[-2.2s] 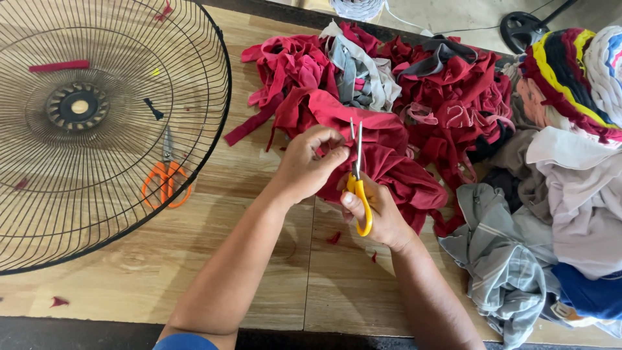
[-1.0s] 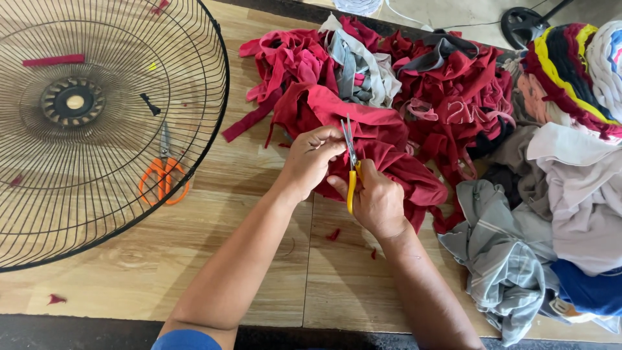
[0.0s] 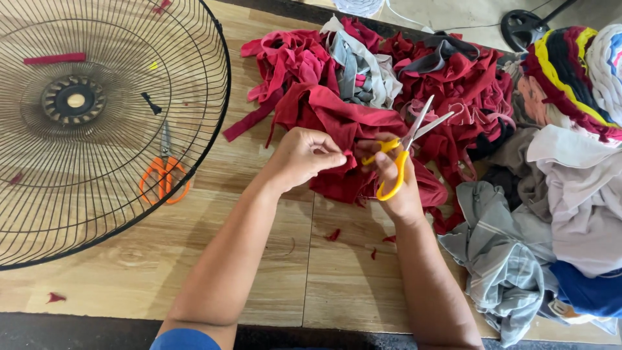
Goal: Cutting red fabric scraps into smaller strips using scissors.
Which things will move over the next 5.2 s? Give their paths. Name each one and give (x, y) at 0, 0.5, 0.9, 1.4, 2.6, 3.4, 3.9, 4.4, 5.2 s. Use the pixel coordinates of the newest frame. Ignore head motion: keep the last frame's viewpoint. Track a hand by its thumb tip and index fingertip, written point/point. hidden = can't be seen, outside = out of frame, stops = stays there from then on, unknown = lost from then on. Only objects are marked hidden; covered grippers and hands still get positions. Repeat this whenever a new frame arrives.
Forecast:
yellow-handled scissors: (402, 151) (387, 160) (402, 161) (391, 162) (418, 162) (420, 158) (437, 151) (454, 154) (438, 155)
large red fabric piece with strip: (358, 152) (358, 152) (359, 151) (359, 151) (344, 152) (368, 156) stops
left hand: (341, 161)/(342, 157) (335, 176)/(335, 180) (350, 174)/(350, 143) (343, 160)/(356, 163) (150, 82)/(133, 79) (374, 202)/(381, 163) (345, 169)/(347, 157) (325, 159)/(331, 148) (365, 184)/(369, 160)
right hand: (379, 153)/(376, 135) (351, 185)/(359, 162) (356, 166)/(378, 153) (355, 189)/(359, 160) (388, 198)/(390, 167) (387, 192)/(393, 170) (397, 174)/(408, 152) (404, 167)/(423, 146) (382, 174)/(408, 130)

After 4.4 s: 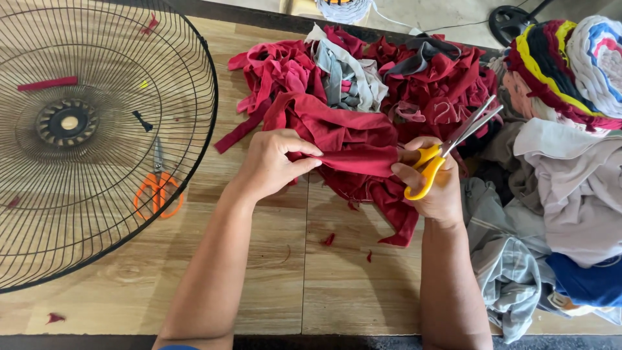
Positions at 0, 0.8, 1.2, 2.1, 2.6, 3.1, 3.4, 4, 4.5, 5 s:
yellow-handled scissors: (441, 154) (424, 155) (437, 151) (413, 189) (424, 172) (441, 156) (450, 149) (434, 146) (424, 157) (393, 164)
left hand: (314, 165)/(319, 154) (354, 187)/(358, 164) (365, 181)/(372, 165) (354, 175)/(366, 172) (365, 173)/(371, 167) (367, 175)/(359, 173) (357, 171)/(359, 160) (362, 168)/(366, 164) (367, 174)/(368, 165) (339, 160)/(343, 150)
right hand: (393, 169)/(410, 147) (371, 177)/(393, 132) (379, 167)/(405, 130) (375, 200)/(388, 148) (381, 177)/(397, 142) (383, 167)/(411, 138) (382, 169)/(421, 148) (372, 177)/(404, 151) (374, 178)/(404, 165) (359, 185)/(376, 143)

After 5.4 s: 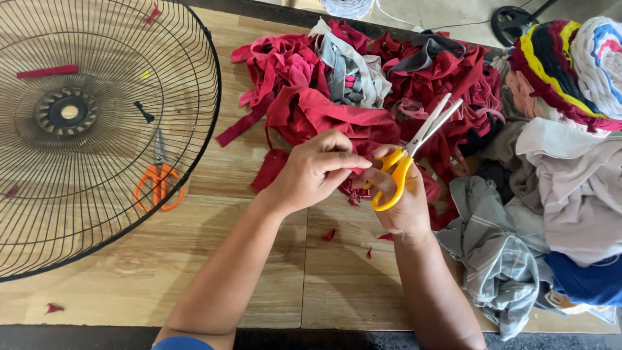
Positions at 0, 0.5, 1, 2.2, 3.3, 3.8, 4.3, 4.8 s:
yellow-handled scissors: (407, 154) (435, 169) (435, 168) (435, 166) (442, 170) (434, 200) (455, 180) (444, 168)
left hand: (351, 162)/(368, 164) (362, 177)/(370, 168) (363, 172)/(363, 163) (358, 188)/(361, 180) (373, 178)/(367, 171) (376, 188)/(371, 178) (381, 186)/(375, 177) (375, 185)/(374, 178)
right hand: (368, 175)/(378, 156) (384, 172)/(404, 166) (381, 174)/(401, 169) (382, 180)/(406, 173) (393, 168)/(414, 156) (384, 179)/(419, 175) (392, 178)/(424, 167) (387, 180)/(415, 171)

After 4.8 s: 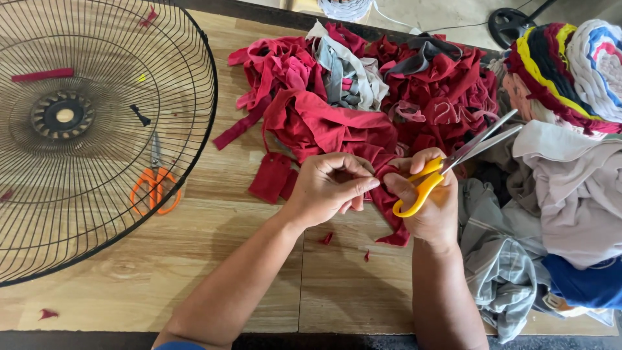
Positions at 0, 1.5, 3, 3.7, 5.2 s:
yellow-handled scissors: (440, 169) (436, 174) (363, 184) (364, 185) (369, 194)
left hand: (373, 187)/(371, 179) (378, 177)/(375, 151) (348, 164)/(340, 109) (343, 160)/(329, 106) (340, 174)/(332, 116)
right hand: (384, 181)/(412, 172) (392, 170)/(414, 147) (338, 225)/(357, 149) (342, 213)/(354, 162) (359, 227)/(359, 184)

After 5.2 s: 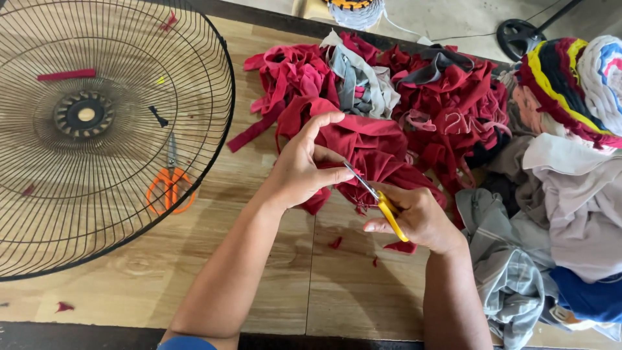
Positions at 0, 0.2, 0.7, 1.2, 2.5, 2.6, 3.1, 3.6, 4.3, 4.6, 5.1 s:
yellow-handled scissors: (377, 197) (378, 198) (377, 200) (377, 200) (397, 171) (403, 172) (431, 168) (435, 174) (426, 173) (422, 175) (422, 169)
left hand: (349, 178)/(343, 120) (354, 179)/(349, 112) (350, 188)/(343, 117) (350, 188)/(340, 113) (356, 176)/(350, 119) (361, 177)/(355, 128) (367, 186)/(365, 171) (368, 174)/(371, 168) (367, 171)/(364, 143) (368, 175)/(358, 144) (369, 184)/(345, 137)
right hand: (366, 230)/(367, 188) (364, 233)/(366, 184) (369, 231)/(369, 191) (373, 237)/(373, 197) (364, 193)/(373, 165) (358, 191)/(372, 163) (381, 175)/(397, 153) (382, 176)/(403, 151) (377, 175)/(398, 151) (370, 177)/(395, 150) (374, 181)/(398, 144)

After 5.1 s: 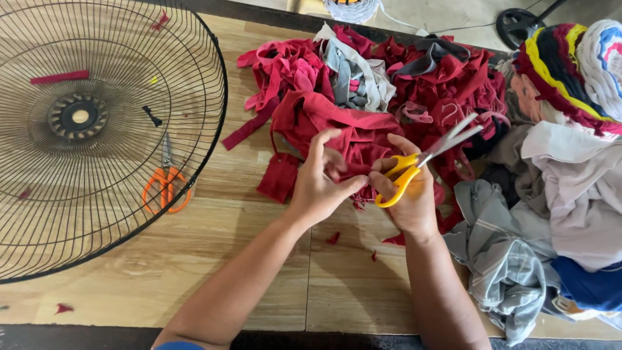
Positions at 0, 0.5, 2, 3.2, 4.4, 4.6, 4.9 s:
yellow-handled scissors: (418, 163) (400, 175) (397, 176) (368, 194) (364, 190) (369, 185) (366, 183)
left hand: (364, 179)/(339, 133) (355, 193)/(358, 175) (353, 192)/(353, 186) (349, 170)/(334, 140) (352, 171)/(342, 140) (362, 165)/(356, 155) (356, 161)/(357, 156)
right hand: (370, 177)/(393, 138) (363, 196)/(375, 148) (358, 195)/(373, 144) (355, 228)/(355, 184) (342, 219)/(356, 174) (343, 207)/(363, 167) (343, 202)/(366, 163)

